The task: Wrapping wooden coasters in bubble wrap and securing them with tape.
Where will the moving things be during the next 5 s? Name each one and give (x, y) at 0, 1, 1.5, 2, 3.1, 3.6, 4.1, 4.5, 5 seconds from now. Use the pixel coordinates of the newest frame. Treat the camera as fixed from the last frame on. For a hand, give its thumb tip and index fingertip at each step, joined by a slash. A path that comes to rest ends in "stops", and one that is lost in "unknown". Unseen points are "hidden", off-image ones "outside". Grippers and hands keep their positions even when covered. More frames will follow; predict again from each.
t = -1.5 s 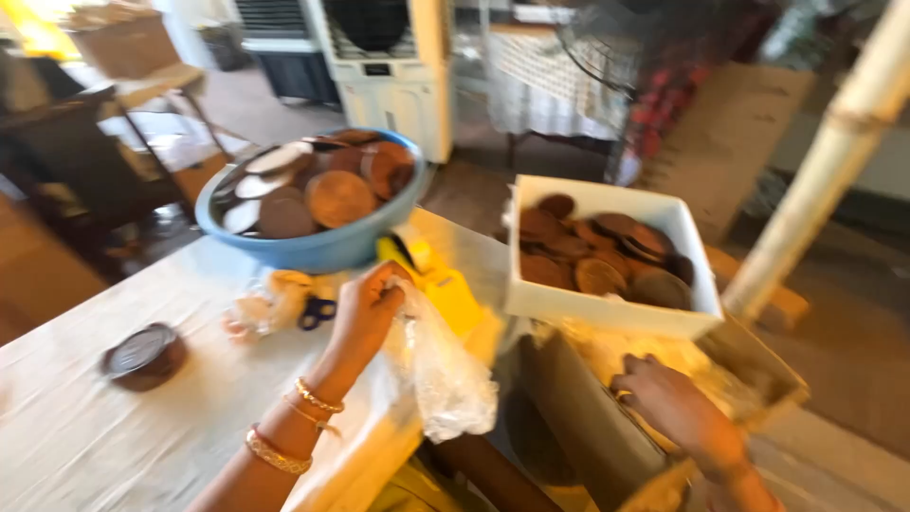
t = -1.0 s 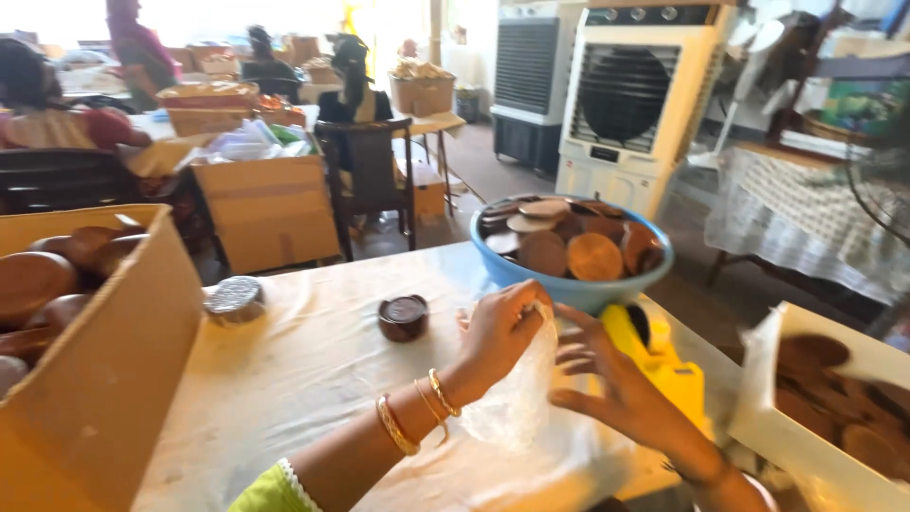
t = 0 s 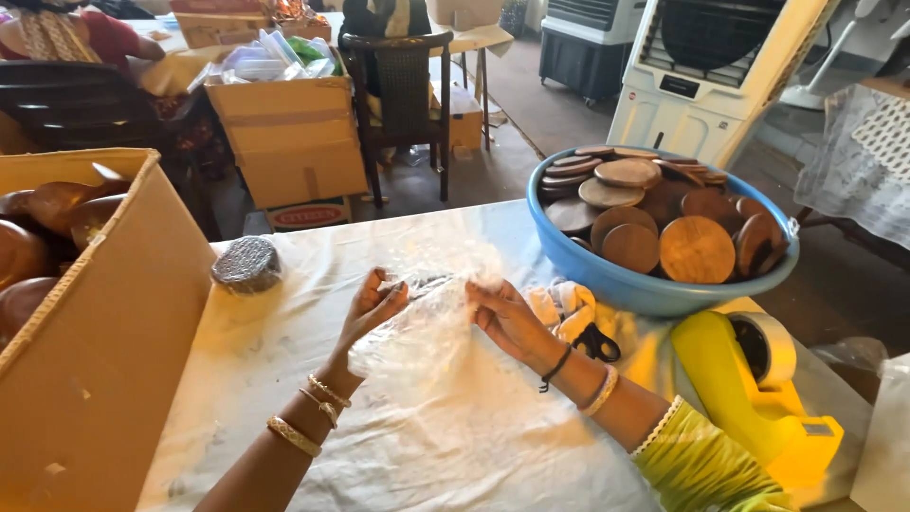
clear bubble wrap sheet: (424, 316) (441, 294) (411, 323) (436, 287) (434, 307) (457, 306) (442, 334) (447, 346) (437, 320)
left hand: (404, 291)/(398, 285) (388, 285)/(383, 289) (357, 278)/(357, 283) (372, 282)/(366, 286) (386, 302)/(384, 294) (423, 315)/(390, 274) (401, 298)/(392, 299) (429, 318)/(428, 298) (355, 280)/(349, 279)
right hand: (478, 292)/(481, 290) (501, 266)/(504, 269) (479, 345)/(465, 319) (512, 273)/(509, 274) (464, 327)/(470, 298) (492, 285)/(501, 272) (462, 321)/(466, 290) (467, 312)/(471, 300) (523, 257)/(519, 259)

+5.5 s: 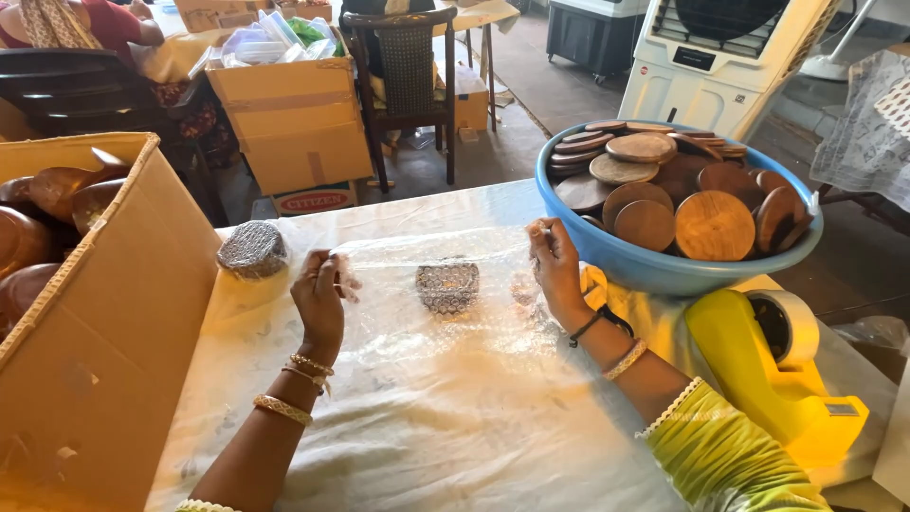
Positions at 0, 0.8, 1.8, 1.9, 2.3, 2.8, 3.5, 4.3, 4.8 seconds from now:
clear bubble wrap sheet: (441, 296) (450, 317) (449, 341) (450, 341) (454, 339) (455, 317) (450, 290) (450, 303) (435, 306)
left hand: (331, 258)/(344, 262) (384, 267)/(367, 235) (429, 294)/(417, 300) (429, 295)/(417, 302) (440, 302)/(425, 304) (366, 280)/(365, 275) (350, 292)/(348, 262) (386, 305)/(367, 251) (322, 275)/(329, 258)
right hand: (533, 229)/(529, 232) (490, 265)/(499, 259) (494, 262)/(485, 267) (481, 279)/(473, 275) (487, 271)/(486, 276) (528, 236)/(526, 242) (539, 227)/(543, 229) (525, 263)/(503, 237) (464, 332)/(466, 261)

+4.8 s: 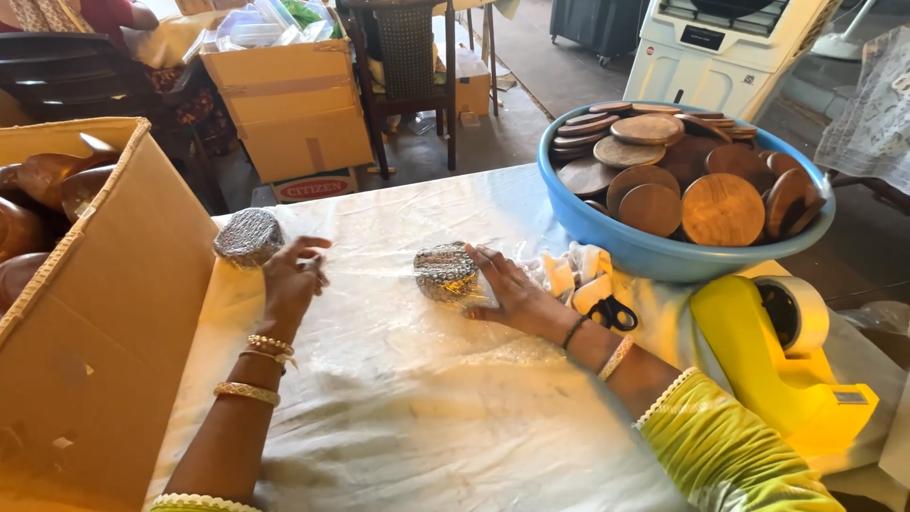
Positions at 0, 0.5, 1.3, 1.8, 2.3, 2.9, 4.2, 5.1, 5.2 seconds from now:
clear bubble wrap sheet: (438, 292) (452, 294) (454, 283) (456, 278) (458, 280) (442, 302) (427, 319) (445, 322) (445, 320)
round dark wooden coaster set: (445, 272) (445, 272) (445, 272) (445, 272) (445, 272) (445, 272) (453, 262) (486, 201) (483, 193)
left hand: (324, 260)/(331, 243) (448, 309)/(409, 252) (459, 335)/(451, 291) (416, 285)/(413, 281) (415, 280)/(406, 280) (457, 325)/(451, 267) (456, 333)/(462, 289) (460, 332)/(448, 285) (458, 324)/(439, 279)
right hand: (468, 317)/(469, 246) (497, 270)/(498, 241) (476, 308)/(475, 299) (482, 271)/(488, 277) (486, 282)/(494, 271) (489, 333)/(489, 325) (451, 249)/(448, 241) (489, 190)/(494, 168) (487, 179)/(489, 154)

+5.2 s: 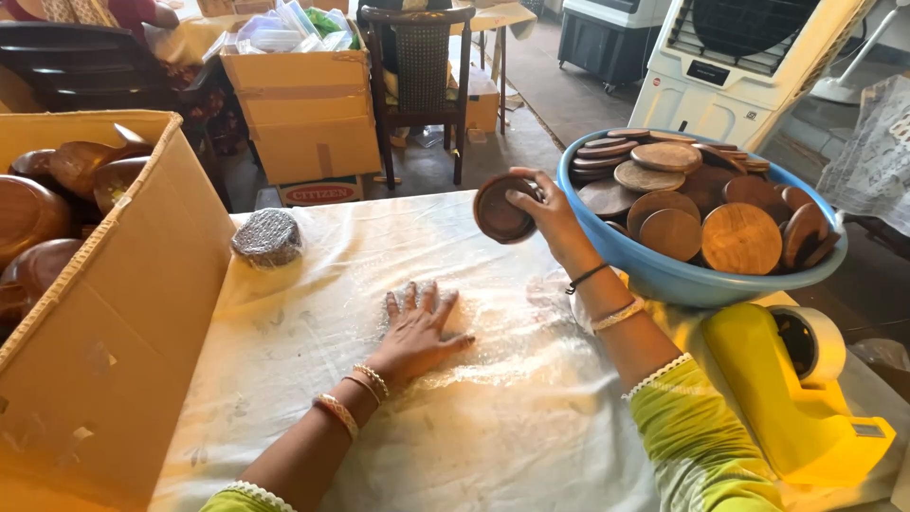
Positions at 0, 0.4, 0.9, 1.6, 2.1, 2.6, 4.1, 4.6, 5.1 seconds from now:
clear bubble wrap sheet: (476, 334) (458, 335) (458, 335) (458, 335) (474, 315) (452, 324) (455, 330) (464, 322) (430, 318)
round dark wooden coaster set: (508, 209) (437, 281) (440, 296) (458, 302) (460, 301) (460, 298) (459, 311) stops
left hand: (470, 338)/(453, 291) (395, 268)/(431, 259) (388, 265)/(420, 259) (436, 296)/(434, 278) (447, 311)/(435, 280) (421, 299)/(432, 284) (446, 300)/(445, 261) (444, 304)/(462, 288) (444, 307)/(462, 295)
right hand: (509, 196)/(512, 172) (432, 289)/(421, 242) (437, 305)/(421, 293) (518, 317)/(466, 262) (473, 241)/(472, 243) (446, 333)/(442, 320) (466, 289)/(447, 267) (538, 307)/(492, 297) (498, 278)/(478, 269)

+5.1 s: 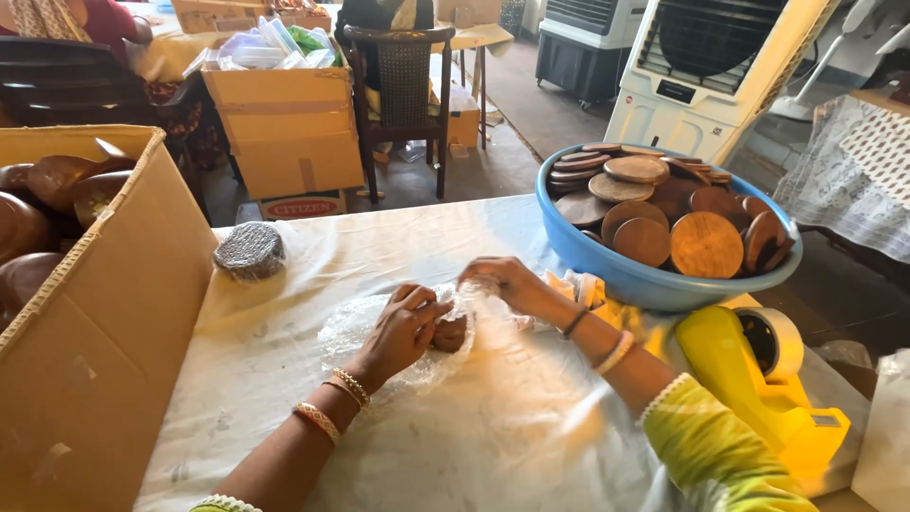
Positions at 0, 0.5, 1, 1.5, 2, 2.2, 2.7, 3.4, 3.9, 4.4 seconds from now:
clear bubble wrap sheet: (415, 330) (410, 340) (406, 344) (398, 350) (404, 342) (426, 330) (431, 345) (432, 330) (437, 336) (441, 324)
left hand: (429, 318)/(447, 306) (430, 314)/(424, 293) (427, 310)/(419, 306) (390, 290)/(384, 285) (395, 282)/(391, 287) (412, 279)/(413, 280) (433, 304)/(436, 292) (484, 361)/(473, 332) (440, 313)/(425, 285) (444, 317)/(427, 288)
right hand: (482, 289)/(462, 280) (438, 302)/(429, 277) (436, 298)/(438, 272) (435, 329)/(418, 299) (432, 329)/(408, 304) (430, 324)/(417, 290) (433, 323)/(423, 277) (423, 297)/(433, 282) (439, 306)/(443, 285) (444, 293)/(451, 285)

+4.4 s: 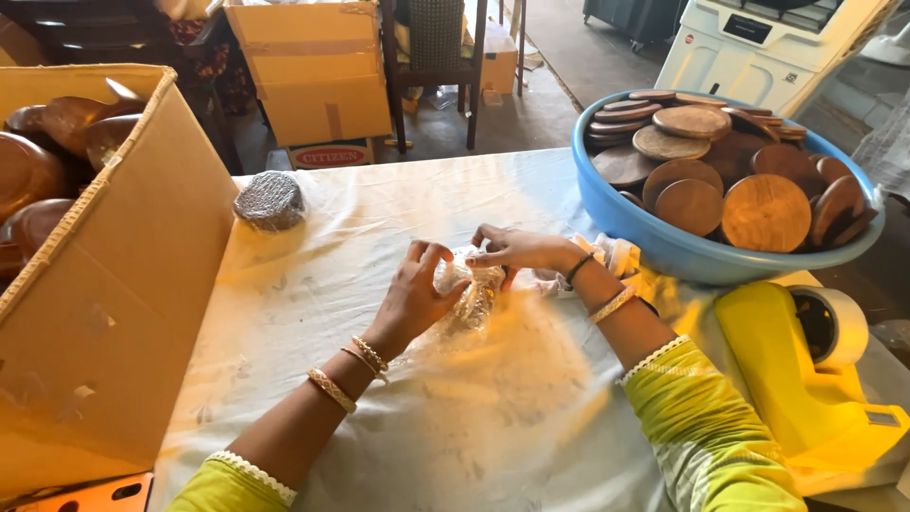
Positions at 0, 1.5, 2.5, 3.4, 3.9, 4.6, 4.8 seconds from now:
clear bubble wrap sheet: (464, 292) (450, 303) (444, 279) (461, 273) (463, 268) stops
left hand: (467, 285)/(450, 254) (417, 314)/(433, 270) (419, 265)/(426, 256) (461, 258)/(468, 244) (460, 256)/(462, 235) (465, 259)/(455, 239) (463, 247)/(452, 232)
right hand: (468, 259)/(476, 251) (461, 289)/(443, 266) (475, 300)/(458, 286) (470, 272)/(462, 232) (467, 269)/(459, 230) (476, 278)/(460, 238) (461, 275)/(461, 248)

